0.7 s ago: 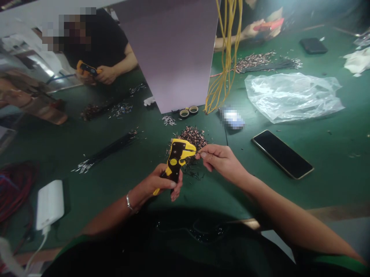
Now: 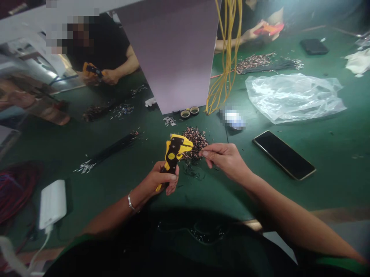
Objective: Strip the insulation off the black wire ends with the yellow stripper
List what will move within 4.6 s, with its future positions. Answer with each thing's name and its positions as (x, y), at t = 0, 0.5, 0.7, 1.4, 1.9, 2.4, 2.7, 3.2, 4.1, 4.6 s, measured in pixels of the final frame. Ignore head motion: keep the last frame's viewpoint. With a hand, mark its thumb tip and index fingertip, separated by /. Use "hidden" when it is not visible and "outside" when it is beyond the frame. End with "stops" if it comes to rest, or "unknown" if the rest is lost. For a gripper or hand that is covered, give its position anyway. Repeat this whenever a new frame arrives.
yellow and black wire stripper: (173, 155) (163, 148) (166, 150) (170, 155) (171, 156) (175, 158) (174, 158) (178, 161) (178, 161) (173, 156)
left hand: (177, 179)/(177, 176) (169, 171)/(171, 167) (169, 171)/(172, 164) (170, 182)/(180, 170) (172, 184)/(182, 170) (175, 186)/(184, 171) (176, 186)/(184, 170) (181, 186)/(186, 175) (185, 182)/(182, 181) (181, 177)/(178, 173)
right hand: (202, 153)/(200, 159) (206, 153)/(204, 159) (206, 154)/(204, 159) (202, 157)/(200, 160) (200, 158)/(200, 167) (197, 169)/(193, 178) (199, 167)/(198, 176) (195, 172)/(195, 183) (196, 174)/(199, 186) (197, 167)/(195, 176)

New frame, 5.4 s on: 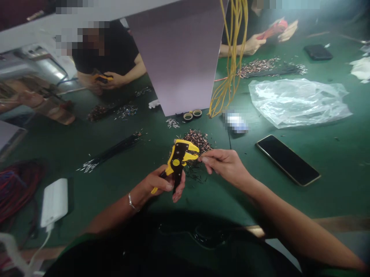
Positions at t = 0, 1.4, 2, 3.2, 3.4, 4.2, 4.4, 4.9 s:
yellow and black wire stripper: (177, 162) (178, 165) (178, 164) (174, 154) stops
left hand: (170, 191)/(184, 182) (172, 194)/(185, 185) (175, 191)/(183, 186) (174, 181)/(179, 174) (176, 177)/(179, 169) (182, 177)/(183, 168) (182, 177)/(182, 169) (178, 177)/(180, 168)
right hand: (202, 159)/(200, 165) (203, 161)/(200, 166) (203, 160)/(200, 165) (204, 158)/(201, 164) (201, 163)/(199, 168) (193, 178)/(186, 182) (192, 179)/(185, 184) (195, 174)/(190, 179)

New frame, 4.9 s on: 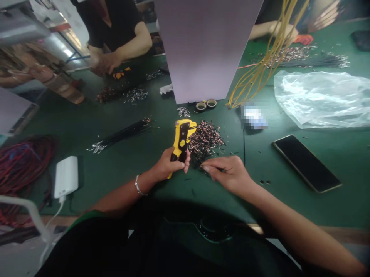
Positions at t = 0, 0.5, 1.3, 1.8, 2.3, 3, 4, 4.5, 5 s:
yellow and black wire stripper: (182, 142) (188, 150) stops
short black wire piece: (201, 165) (217, 145) stops
left hand: (187, 167)/(189, 158) (179, 180)/(194, 171) (177, 181)/(195, 176) (179, 180)/(194, 175) (180, 180)/(193, 175) (183, 179)/(192, 174) (182, 179)/(193, 175) (185, 178)/(192, 175) (187, 179)/(191, 176)
right hand: (205, 166)/(199, 170) (222, 150)/(218, 148) (222, 151)/(213, 150) stops

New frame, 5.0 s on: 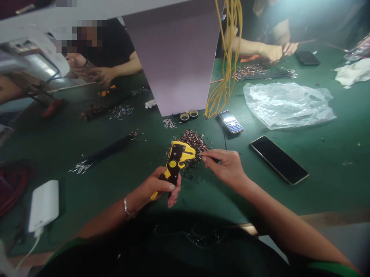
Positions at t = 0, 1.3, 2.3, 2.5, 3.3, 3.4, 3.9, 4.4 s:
yellow and black wire stripper: (174, 163) (174, 159) (179, 159) (192, 164) (247, 159) (246, 161) (246, 168) (245, 172)
left hand: (174, 189)/(179, 186) (177, 183)/(178, 179) (193, 175)/(192, 167) (203, 181)/(203, 168) (191, 157)/(194, 157) (194, 157)/(196, 156) (187, 148)/(188, 149) (182, 150)/(185, 150)
right hand: (204, 157)/(197, 157) (198, 165)/(197, 174) (177, 197)/(186, 157) unknown

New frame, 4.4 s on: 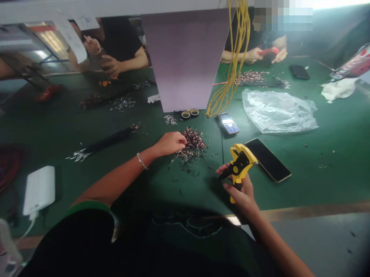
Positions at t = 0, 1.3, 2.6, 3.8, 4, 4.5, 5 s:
yellow and black wire stripper: (238, 167) (192, 154) (199, 151) (197, 152) (196, 152) (201, 151) (200, 153)
left hand: (182, 145)/(184, 146) (176, 137)/(175, 138) (176, 139)/(176, 140) (179, 141)/(180, 144) stops
right hand: (224, 182)/(226, 168) (194, 174)/(187, 163) (195, 168)/(193, 156) (197, 172)/(191, 161) (196, 173)/(191, 161) (198, 170)/(194, 158) (197, 174)/(191, 160)

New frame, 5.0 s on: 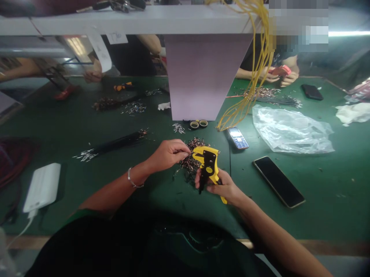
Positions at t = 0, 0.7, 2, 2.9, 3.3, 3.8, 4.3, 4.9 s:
yellow and black wire stripper: (209, 168) (208, 169) (206, 174) (202, 172) (202, 170) (202, 170) (210, 169) (221, 165)
short black wire piece: (191, 153) (191, 154) (188, 157) (189, 155) (188, 153) (188, 152) (190, 153) (178, 133)
left hand: (188, 153)/(190, 156) (189, 155)/(191, 158) (187, 158)/(189, 161) (186, 154)/(188, 156) (187, 153)/(189, 155) (187, 152)/(188, 155) (188, 153)/(188, 155) (178, 136)/(179, 138)
right hand: (206, 190)/(200, 173) (204, 191)/(198, 174) (200, 191)/(199, 183) (199, 189)/(199, 186) (197, 187)/(199, 184) (197, 187)/(200, 182) (203, 186)/(205, 182) (209, 181)/(211, 178)

